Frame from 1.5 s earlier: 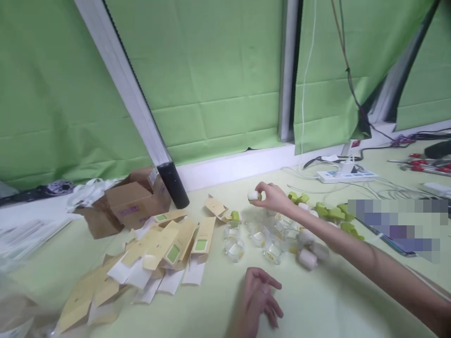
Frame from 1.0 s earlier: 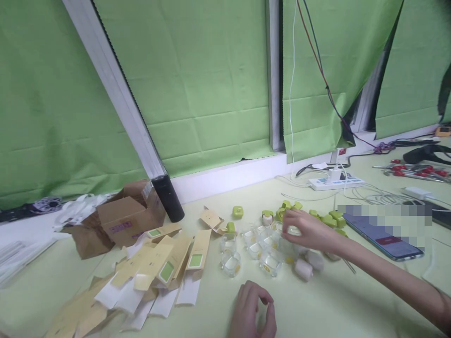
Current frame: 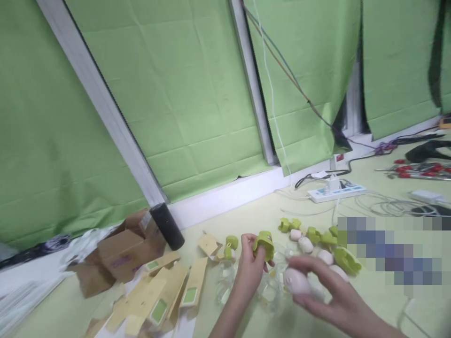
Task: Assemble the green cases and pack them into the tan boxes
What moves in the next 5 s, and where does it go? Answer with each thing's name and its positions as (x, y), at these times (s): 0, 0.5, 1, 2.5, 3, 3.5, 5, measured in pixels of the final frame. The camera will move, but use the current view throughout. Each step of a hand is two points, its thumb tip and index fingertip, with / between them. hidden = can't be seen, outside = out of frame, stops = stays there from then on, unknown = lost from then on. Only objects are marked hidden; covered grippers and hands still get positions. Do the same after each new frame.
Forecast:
green silicone cover: (264, 246) outside outside outside (239, 286) (237, 246) (237, 246)
pink earbud case: (296, 282) (253, 327) outside outside (242, 291) (237, 253) (237, 253)
green silicone cover: hidden (283, 228) (283, 228) (283, 228) (283, 228) (279, 220) outside
white earbud case: (313, 293) (313, 293) (313, 293) (313, 293) (313, 293) (313, 293) outside
left hand: (260, 243)/(260, 237) (245, 320)/(256, 311) outside outside/(263, 336) unknown
right hand: (296, 297)/(288, 268) outside/(244, 318) outside outside (247, 229)/(247, 224) (272, 220)/(271, 214) outside

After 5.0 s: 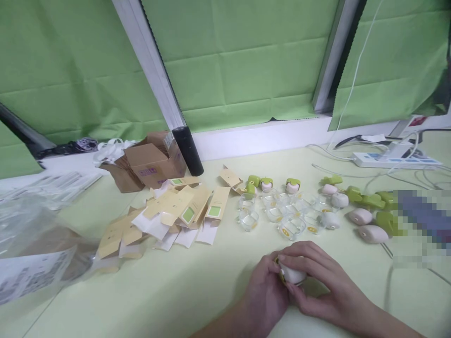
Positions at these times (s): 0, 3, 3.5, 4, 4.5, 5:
green silicone cover: (283, 274) (301, 178) stops
green silicone cover: (332, 180) (312, 182) (284, 270) (288, 269) (283, 272) (280, 263)
pink earbud case: (330, 190) (330, 190) (320, 203) (307, 221) (293, 271) (297, 285)
right hand: (294, 280)/(279, 267) (312, 194)/(305, 180) (314, 182)/(313, 180) (305, 230)/(299, 210) (296, 287)/(282, 261) (297, 296)/(285, 270)

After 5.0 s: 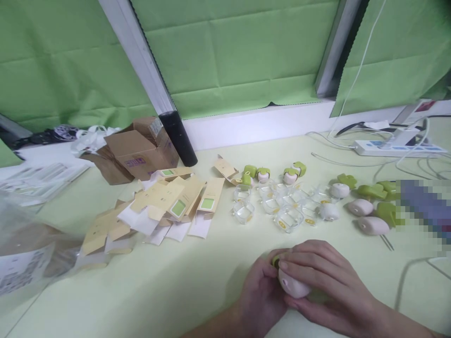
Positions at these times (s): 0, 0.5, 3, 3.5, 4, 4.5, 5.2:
green silicone cover: (276, 261) (279, 265) (313, 176) stops
pink earbud case: (293, 283) (293, 282) hidden (306, 176) stops
green silicone cover: (347, 181) (347, 181) (326, 185) (292, 264) (286, 267) (272, 267) (278, 275)
white earbud case: (328, 211) (328, 211) hidden (343, 211) (356, 221) (283, 269) (289, 272)
right hand: (293, 293)/(280, 269) (294, 290)/(275, 278) (334, 199)/(322, 181) (330, 207)/(335, 208) (338, 227)/(339, 212) (289, 276)/(264, 247) (288, 281)/(272, 263)

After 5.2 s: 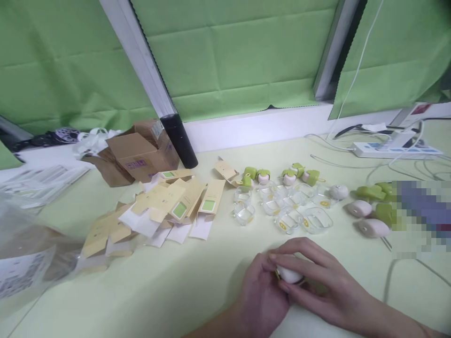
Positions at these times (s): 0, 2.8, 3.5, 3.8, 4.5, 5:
green silicone cover: (279, 276) (324, 174) stops
white earbud case: (290, 272) hidden hidden hidden (317, 177) (317, 177)
green silicone cover: (370, 192) (318, 224) (284, 255) (289, 259) (281, 282) (282, 279)
white earbud case: (339, 192) (339, 192) (337, 190) (328, 205) (287, 269) (293, 265)
right hand: (289, 282)/(273, 264) (329, 239)/(310, 220) (339, 191)/(330, 183) unknown

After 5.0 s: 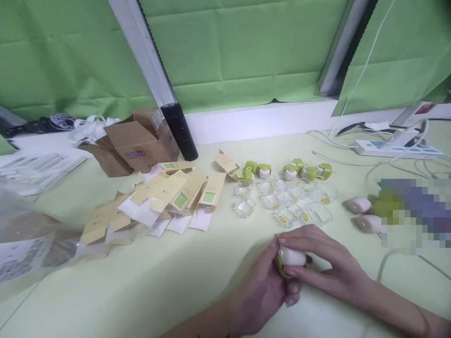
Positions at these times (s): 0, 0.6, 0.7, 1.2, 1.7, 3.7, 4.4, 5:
green silicone cover: (281, 269) (300, 274) (301, 275) (297, 276) (285, 269) (332, 180) stops
white earbud case: (292, 255) (293, 265) (293, 267) (292, 269) (282, 253) (324, 184) stops
green silicone cover: (385, 208) (385, 208) (385, 208) (385, 208) (385, 208) (280, 239) (277, 243) (272, 257)
pink earbud case: (359, 205) (359, 205) (359, 205) (359, 205) (359, 205) (359, 205) (323, 214) (283, 253)
left hand: (276, 238)/(300, 257) (283, 257)/(301, 258) (284, 260)/(300, 257) (282, 263)/(283, 257) (279, 252)/(290, 245) (278, 240)/(286, 229) (271, 232)/(284, 234) (275, 242)/(284, 242)
right hand: (291, 268)/(284, 245) (287, 272)/(277, 260) (289, 272)/(276, 262) (289, 273)/(274, 268) (301, 262)/(287, 237) (332, 220)/(314, 206) (328, 218)/(312, 203) (284, 267)/(268, 242)

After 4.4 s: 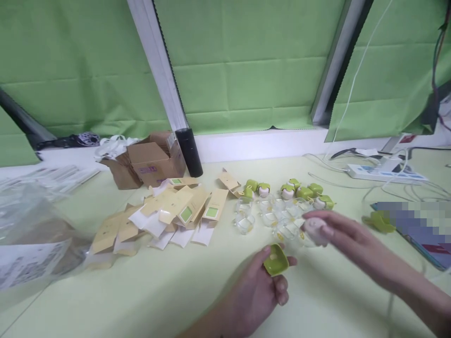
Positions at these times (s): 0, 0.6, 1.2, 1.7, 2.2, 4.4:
green silicone cover: (276, 260) (270, 271) (273, 279) (277, 285) (282, 288) (303, 181)
pink earbud case: (315, 230) (280, 267) (284, 281) (286, 284) (283, 275) hidden
green silicone cover: (381, 222) (381, 222) (381, 222) (381, 222) (381, 222) (327, 249)
left hand: (269, 247)/(282, 249) (273, 257)/(282, 256) (278, 273)/(286, 268) (277, 279)/(281, 282) (271, 264)/(294, 269) unknown
right hand: (319, 234)/(306, 220) (281, 283)/(266, 256) (284, 293)/(266, 269) (291, 294)/(271, 281) (288, 293)/(270, 255) (321, 245)/(321, 238)

